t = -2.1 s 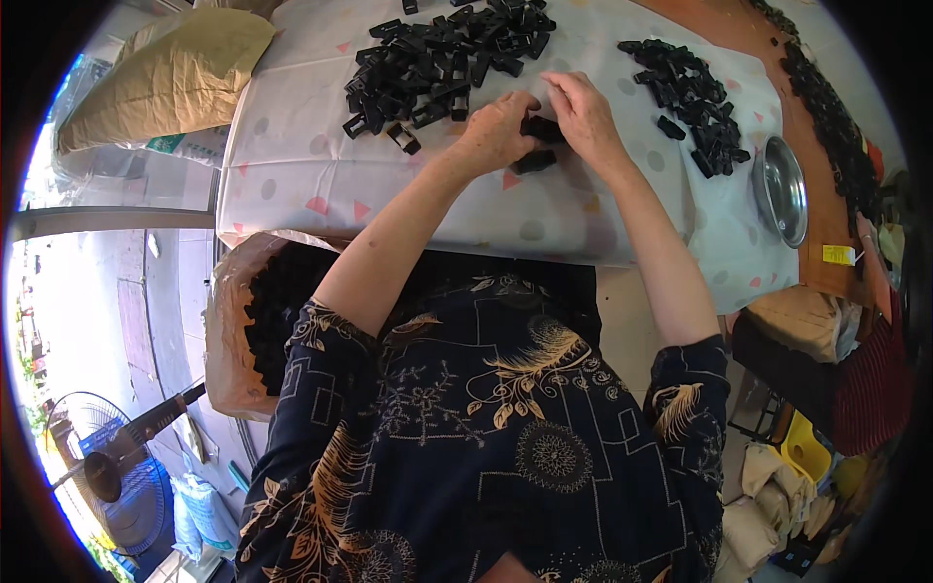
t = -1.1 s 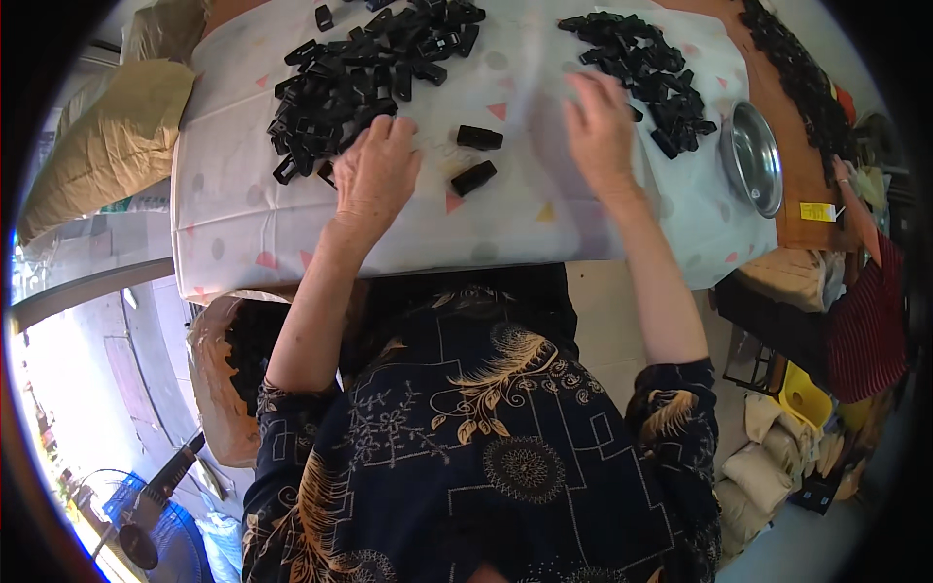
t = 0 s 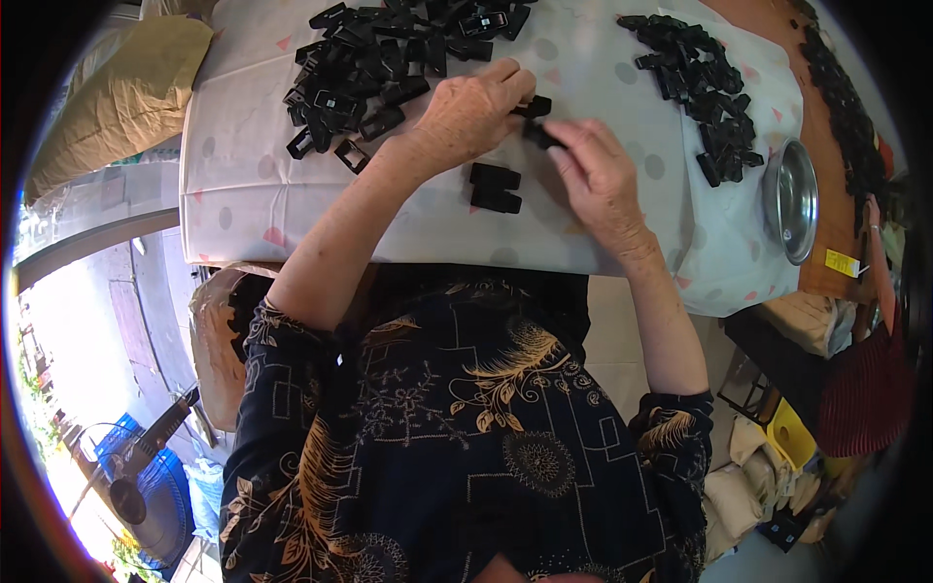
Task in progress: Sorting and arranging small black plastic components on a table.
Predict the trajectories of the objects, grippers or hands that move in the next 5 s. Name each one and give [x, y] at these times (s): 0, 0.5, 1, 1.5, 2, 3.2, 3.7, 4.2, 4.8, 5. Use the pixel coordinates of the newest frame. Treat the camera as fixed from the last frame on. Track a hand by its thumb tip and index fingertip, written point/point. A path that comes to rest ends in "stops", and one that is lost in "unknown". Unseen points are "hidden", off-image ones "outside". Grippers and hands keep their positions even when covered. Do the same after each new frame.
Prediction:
black plastic buckle: [532, 106] [512, 107] [515, 105] [512, 174] stops
black plastic buckle: hidden hidden hidden hidden [519, 51] [558, 89] [559, 92] [558, 96] [554, 99] [542, 146]
black plastic lever insert: [541, 136] [523, 111] hidden hidden hidden hidden hidden hidden hidden hidden
black plastic lever insert: hidden hidden hidden [695, 155] [634, 136] [567, 102] [575, 104] [572, 98] hidden hidden
left hand: [516, 114]/[519, 92] [510, 124]/[512, 100] [512, 117]/[510, 85] [464, 50]/[471, 31] [518, 65]/[503, 39] [548, 118]/[557, 89] [548, 115]/[555, 87] [548, 115]/[554, 86] [546, 117]/[550, 91] [523, 132]/[526, 106]
right hand: [558, 150]/[553, 125] [554, 127]/[540, 105] [558, 135]/[539, 102] [694, 167]/[703, 149] [643, 148]/[642, 131] [580, 108]/[573, 90] [581, 110]/[579, 89] [581, 111]/[580, 96] [576, 129]/[563, 105] [562, 162]/[553, 133]

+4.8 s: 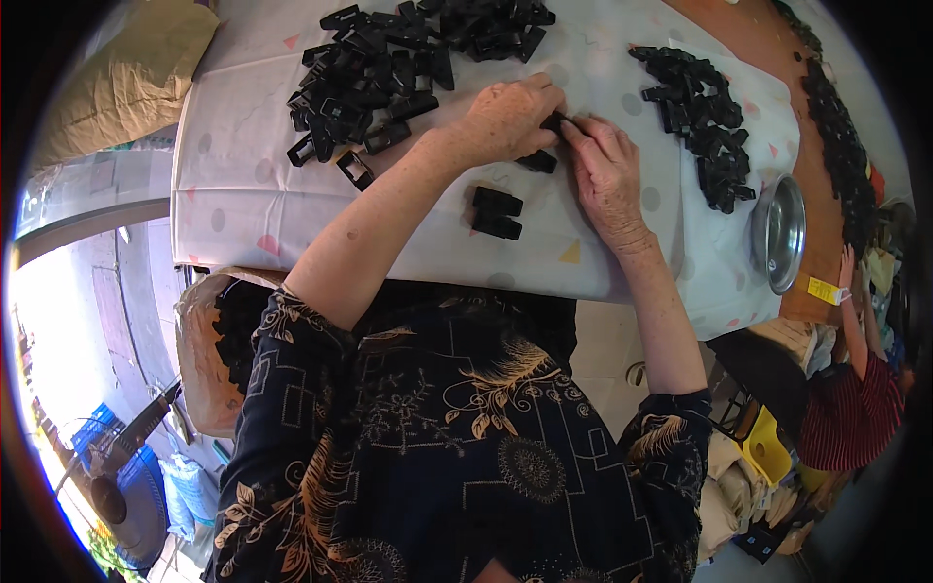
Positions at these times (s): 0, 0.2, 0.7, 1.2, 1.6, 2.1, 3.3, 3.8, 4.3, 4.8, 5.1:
black plastic buckle: [555, 122] [546, 170] stops
black plastic buckle: hidden hidden hidden [584, 114] [571, 120] [566, 127] stops
black plastic lever insert: hidden hidden hidden [614, 117] [619, 122] [631, 132] hidden hidden hidden hidden hidden
black plastic lever insert: hidden hidden hidden hidden hidden hidden [642, 87] [628, 103] [573, 99] hidden hidden
left hand: [544, 137]/[549, 112] [521, 152]/[525, 126] [491, 51]/[489, 26] [554, 97]/[554, 87] [545, 129]/[547, 94] [541, 136]/[550, 107] [493, 62]/[483, 36] [541, 90]/[533, 67] [552, 109]/[553, 84] stops
right hand: [573, 151]/[562, 127] [557, 182]/[551, 154] [656, 117]/[665, 103] [623, 122]/[627, 106] [629, 133]/[624, 110] [625, 133]/[628, 110] [646, 106]/[642, 77] [628, 107]/[633, 91] [590, 105]/[583, 88] stops

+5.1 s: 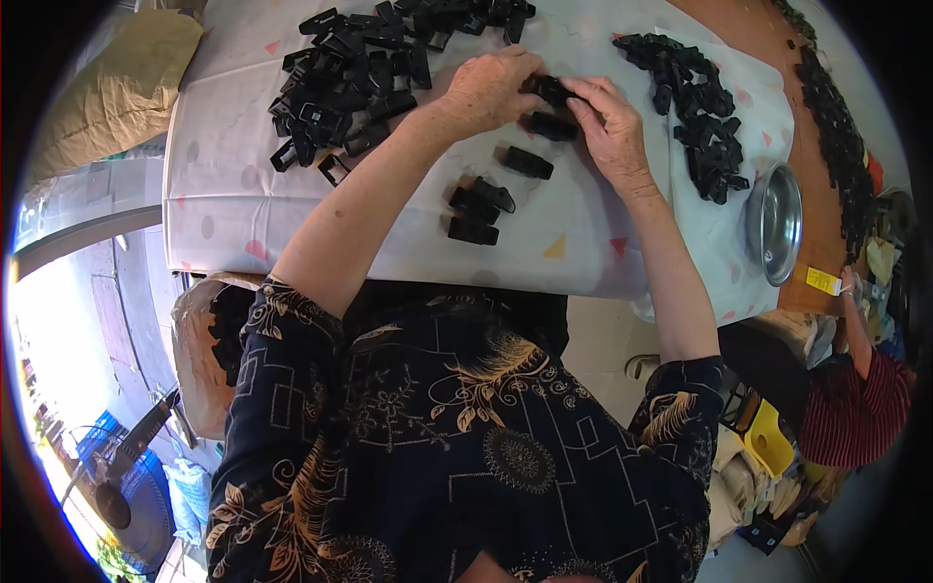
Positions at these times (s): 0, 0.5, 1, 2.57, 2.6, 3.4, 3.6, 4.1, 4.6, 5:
black plastic buckle: [545, 89] [538, 90] [553, 116] stops
black plastic buckle: hidden hidden [518, 38] [551, 56] [550, 57] [546, 58] [546, 60] [543, 64] [557, 101] [557, 101]
left hand: [536, 103]/[535, 74] [530, 101]/[532, 75] [504, 39]/[514, 22] [543, 81]/[536, 54] [543, 81]/[537, 54] [534, 82]/[537, 56] [536, 83]/[539, 59] [536, 82]/[537, 57] [472, 40]/[461, 19] [530, 65]/[527, 40]
right hand: [573, 100]/[564, 79] [565, 109]/[550, 87] [652, 88]/[663, 91] [582, 72]/[569, 51] [580, 73]/[566, 53] [570, 74]/[558, 57] [572, 76]/[562, 59] [576, 85]/[559, 64] [638, 61]/[653, 52] [644, 58]/[655, 45]

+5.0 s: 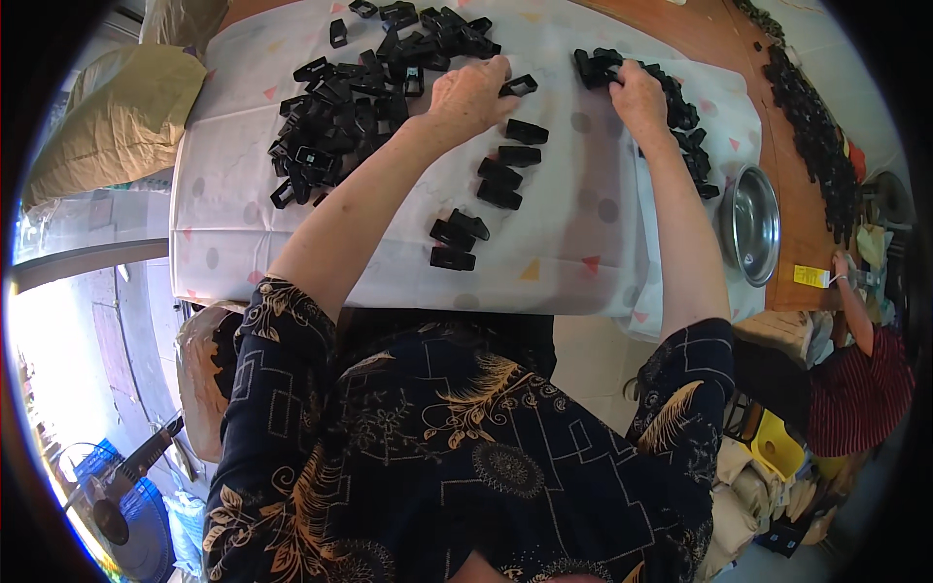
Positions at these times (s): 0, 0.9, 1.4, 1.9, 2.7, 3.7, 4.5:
black plastic buckle: [518, 86] [518, 91] [514, 92] [516, 92] [535, 156] stops
black plastic buckle: hidden hidden hidden hidden [483, 34] [530, 63] [500, 56]
black plastic lever insert: hidden hidden hidden hidden [570, 81] [529, 8] [516, 16]
left hand: [503, 101]/[498, 78] [513, 110]/[517, 89] [517, 112]/[519, 87] [517, 110]/[518, 86] [467, 44]/[466, 29] [524, 48]/[530, 62] [491, 72]/[475, 67]
right hand: [611, 83]/[620, 68] [545, 103]/[545, 85] [545, 107]/[540, 90] [551, 110]/[532, 88] [570, 85]/[577, 71] [541, 13]/[544, 7] [527, 19]/[527, 14]

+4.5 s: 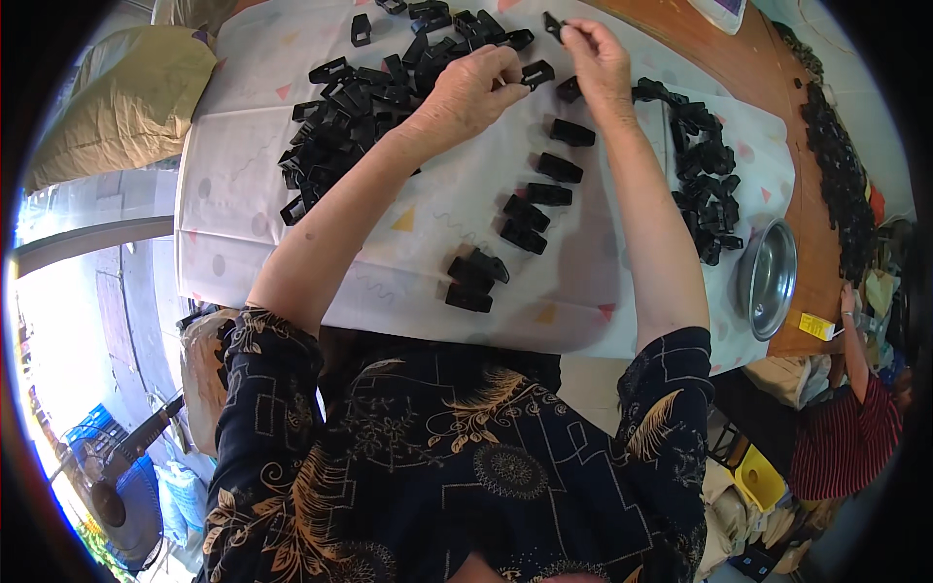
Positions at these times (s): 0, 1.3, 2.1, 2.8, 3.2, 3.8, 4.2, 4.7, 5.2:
black plastic buckle: [535, 74] [555, 152] [553, 148] [571, 149] [571, 149] [571, 149] [571, 149] hidden hidden
black plastic buckle: [570, 89] [570, 89] [570, 89] [575, 114] [569, 110] [562, 114] [571, 100] hidden hidden
black plastic lever insert: [554, 25] [568, 151] hidden hidden hidden hidden hidden hidden hidden
black plastic lever insert: hidden [617, 91] [617, 91] [606, 102] [585, 107] hidden hidden hidden hidden
left hand: [522, 88]/[506, 81] [541, 156]/[541, 131] [544, 163]/[554, 119] [554, 122]/[566, 100] [554, 124]/[556, 97] [556, 126]/[553, 99] [549, 120]/[541, 89] [517, 272]/[531, 215] [484, 255]/[492, 224]
right hand: [566, 30]/[565, 23] [581, 158]/[578, 141] [581, 167]/[573, 143] [613, 106]/[608, 90] [594, 116]/[591, 97] [583, 126]/[575, 110] [584, 114]/[571, 91] [567, 214]/[530, 148] [516, 240]/[510, 203]

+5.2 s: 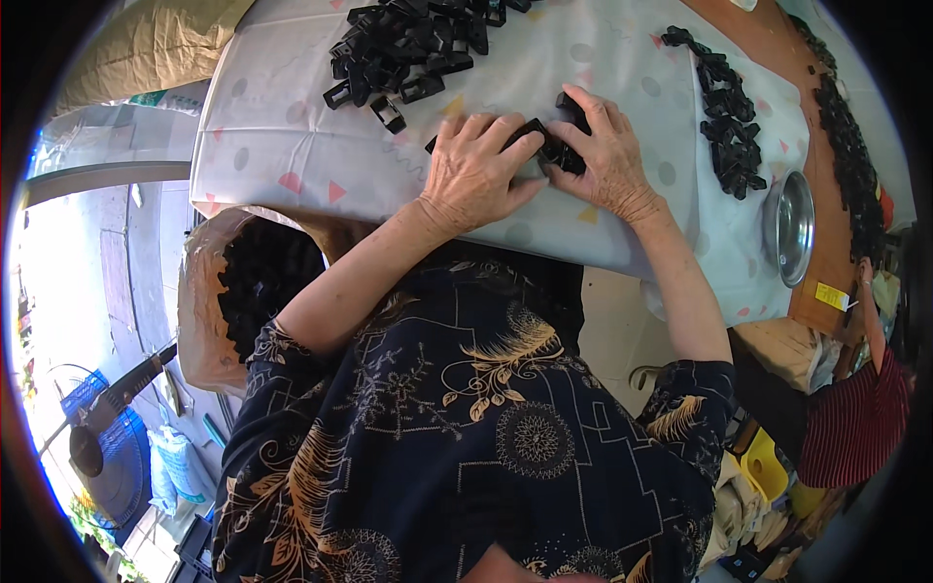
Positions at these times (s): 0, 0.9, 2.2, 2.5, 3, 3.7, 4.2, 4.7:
left hand: [525, 171]/[538, 136] [461, 111]/[468, 74] [324, 193]/[306, 183] [240, 243]/[227, 240] [297, 180]/[279, 157] [285, 288]/[261, 270] [329, 321]/[296, 294] [323, 201]/[316, 165]
right hand: [557, 165]/[554, 123] [505, 95]/[509, 80] [354, 194]/[347, 180] [260, 253]/[259, 242] [313, 275]/[302, 266] [352, 312]/[328, 296] [334, 297]/[324, 286] [454, 179]/[442, 165]

